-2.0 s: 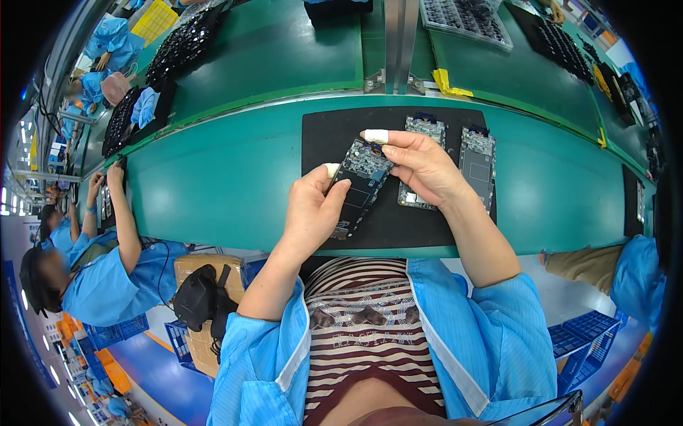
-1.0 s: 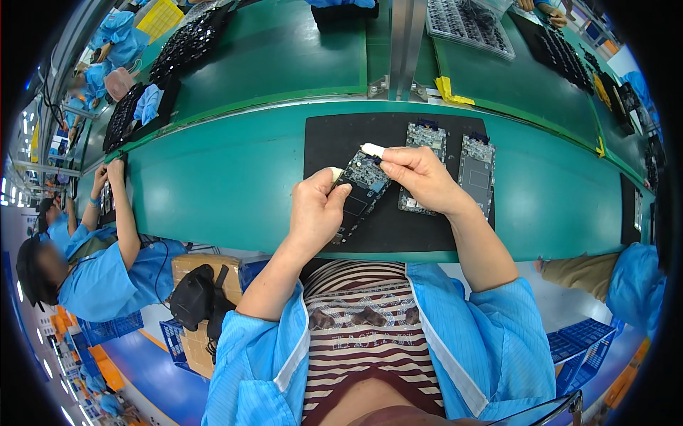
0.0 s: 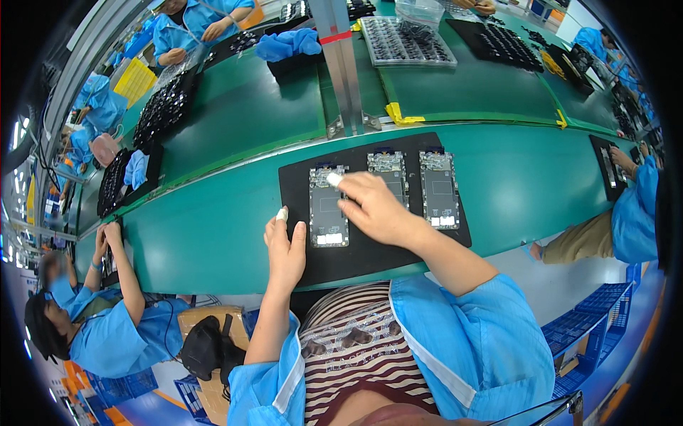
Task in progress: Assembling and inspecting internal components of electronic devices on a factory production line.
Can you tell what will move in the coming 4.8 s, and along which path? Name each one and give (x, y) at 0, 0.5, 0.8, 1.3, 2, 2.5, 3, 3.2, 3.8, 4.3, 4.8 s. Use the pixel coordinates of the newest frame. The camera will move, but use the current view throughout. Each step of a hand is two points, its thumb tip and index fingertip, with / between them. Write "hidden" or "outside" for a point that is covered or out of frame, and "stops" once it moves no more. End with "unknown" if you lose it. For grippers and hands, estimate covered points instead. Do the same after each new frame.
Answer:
black foam mat: (374, 208) (448, 190) (476, 181) (524, 170) (551, 164) stops
black foam mat: (110, 261) (110, 261) (110, 261) (110, 261) (110, 261) (110, 261) (110, 261) (110, 261) (110, 261) (110, 261) (197, 240)
left hand: (301, 224)/(285, 210) (356, 208)/(357, 187) (350, 222)/(353, 202) (361, 229)/(363, 210) (362, 233)/(364, 214) (397, 244)/(390, 218) (401, 241)/(392, 219) (401, 242)/(392, 220) (411, 244)/(410, 220) (295, 222)/(271, 209) (256, 241)/(230, 237)
right hand: (344, 206)/(335, 180) (368, 225)/(365, 196) (409, 200)/(408, 175) (486, 187)/(484, 165) (503, 174)/(510, 155) (378, 171)/(367, 143) (345, 172)/(334, 152) (345, 172)/(335, 154) stops

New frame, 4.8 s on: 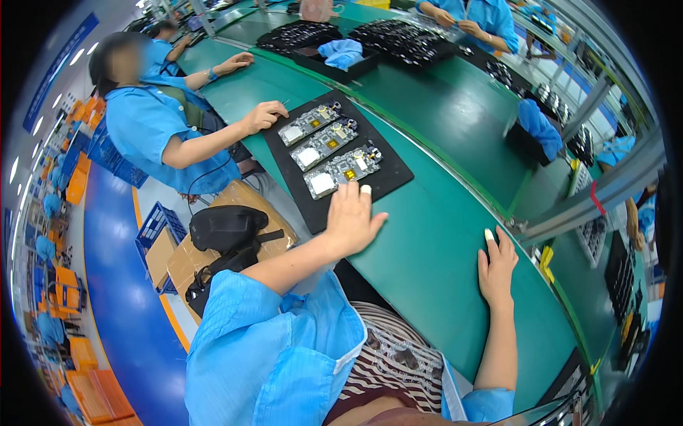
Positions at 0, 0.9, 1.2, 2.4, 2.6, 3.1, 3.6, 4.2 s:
black foam mat: (336, 159) (406, 238) stops
circuit board: (343, 171) (450, 258) (450, 252) (462, 277) (463, 278) (467, 277) stops
left hand: (380, 217)/(365, 190) (452, 279)/(448, 255) (445, 251)/(436, 250) (435, 264)/(437, 262) (436, 264)/(438, 263) (439, 262)/(437, 262) (440, 259)/(432, 261) (445, 253)/(442, 254)
right hand: (483, 253)/(489, 235) (503, 243)/(506, 229) (494, 246)/(489, 227) (484, 253)/(468, 243) (482, 254)/(467, 242) (479, 253)/(466, 237) (477, 250)/(466, 237) (474, 248)/(469, 237)

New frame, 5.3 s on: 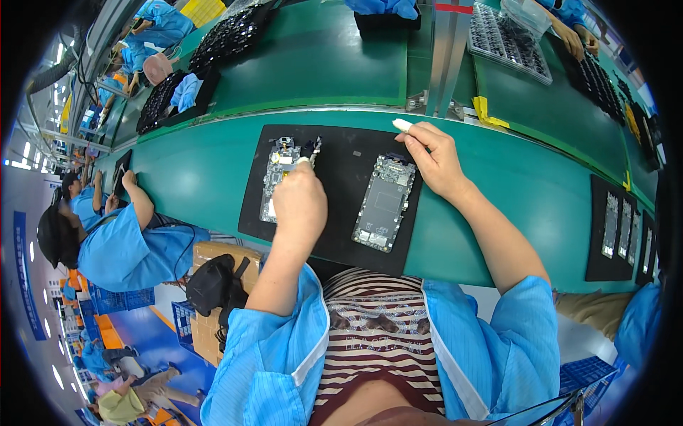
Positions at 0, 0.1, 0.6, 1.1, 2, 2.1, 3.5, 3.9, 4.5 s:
black foam mat: (331, 198) (331, 198) (331, 198) (331, 198) (331, 198) (331, 198) (382, 196) (419, 200) (419, 200)
circuit board: (305, 170) (316, 170) (369, 205) (367, 202) (360, 209) (359, 209) (437, 202) stops
circuit board: (277, 179) (277, 179) (277, 179) (277, 179) (277, 179) (277, 179) (277, 179) (375, 185) (368, 207)
left hand: (310, 175)/(308, 180) (306, 173)/(305, 179) (360, 194)/(366, 183) (359, 190)/(361, 186) (352, 195)/(350, 194) (351, 194)/(351, 193) (316, 187)/(296, 173) (407, 196)/(374, 167) (364, 193)/(371, 187)
right hand: (407, 140)/(399, 130) (408, 138)/(398, 129) (392, 156)/(371, 159) (392, 158)/(371, 152) (379, 180)/(365, 174) (379, 179)/(364, 172) (419, 149)/(406, 132) (417, 169)/(406, 142) (410, 165)/(397, 148)

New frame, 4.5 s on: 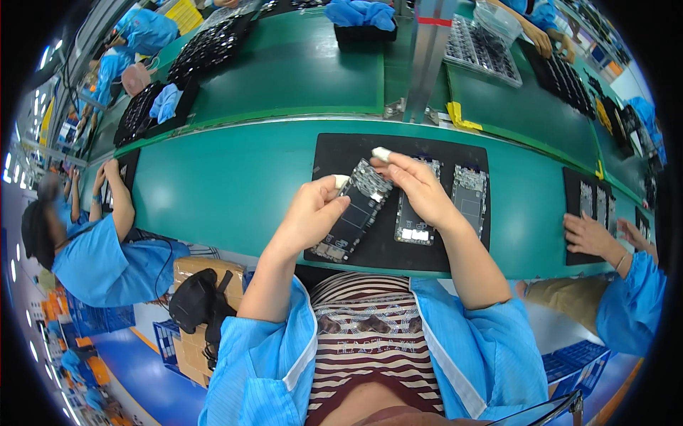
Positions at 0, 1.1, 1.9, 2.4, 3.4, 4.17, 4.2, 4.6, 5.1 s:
black foam mat: (399, 202) (399, 202) (399, 202) (399, 202) (494, 210) (587, 227) stops
circuit board: (353, 211) (363, 213) (361, 214) (357, 196) (586, 223) stops
left hand: (348, 199)/(353, 193) (350, 207)/(351, 207) (353, 201)/(352, 203) (354, 179)/(358, 168) (386, 205)/(398, 191) (387, 218)/(397, 203) (387, 218)/(397, 203) (393, 226)/(402, 211) (422, 262)/(430, 248)
right hand: (391, 169)/(377, 154) (386, 182)/(374, 168) (382, 186)/(379, 191) (399, 161)/(405, 135) (392, 229)/(401, 198) (549, 214)/(554, 199) (555, 215)/(559, 201) (528, 193)/(533, 173) (387, 174)/(366, 158)

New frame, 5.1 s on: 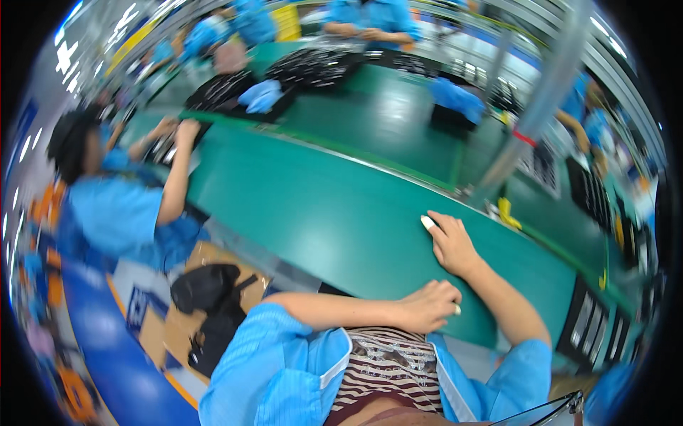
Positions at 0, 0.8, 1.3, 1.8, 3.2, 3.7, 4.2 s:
left hand: (443, 323)/(454, 312) (467, 331)/(459, 322) (465, 328)/(460, 322) (464, 326)/(460, 320) (387, 120)/(437, 68) (116, 162)/(140, 122) (367, 233)/(470, 139)
right hand: (436, 241)/(425, 222) (402, 245)/(391, 236) (404, 246)/(393, 239) (404, 245)/(392, 238) (399, 243)/(389, 234) stops

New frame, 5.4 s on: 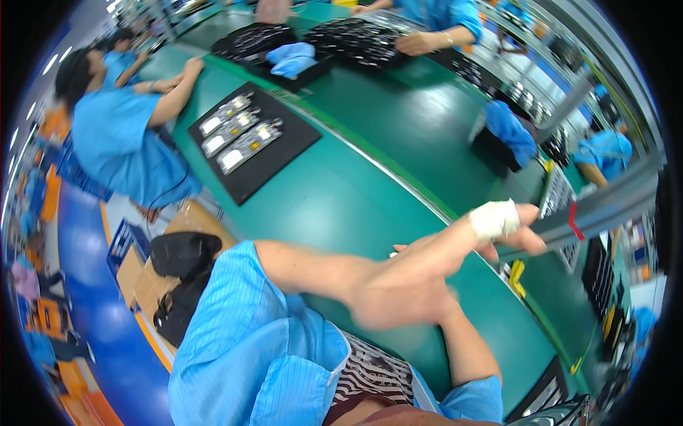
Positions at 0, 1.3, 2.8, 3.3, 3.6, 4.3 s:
black foam mat: (254, 141) (284, 166) (359, 244) stops
circuit board: (250, 146) (250, 146) (409, 291) (425, 301) (419, 300) (411, 299)
left hand: (466, 292)/(518, 208) (222, 130)/(215, 127) (378, 285)/(374, 282) (384, 295)/(391, 294) (381, 291)/(386, 292) (384, 287)/(389, 286)
right hand: (400, 274)/(391, 262) (407, 270)/(402, 257) (438, 284)/(433, 260) (443, 285)/(430, 269) (435, 287)/(423, 270) unknown

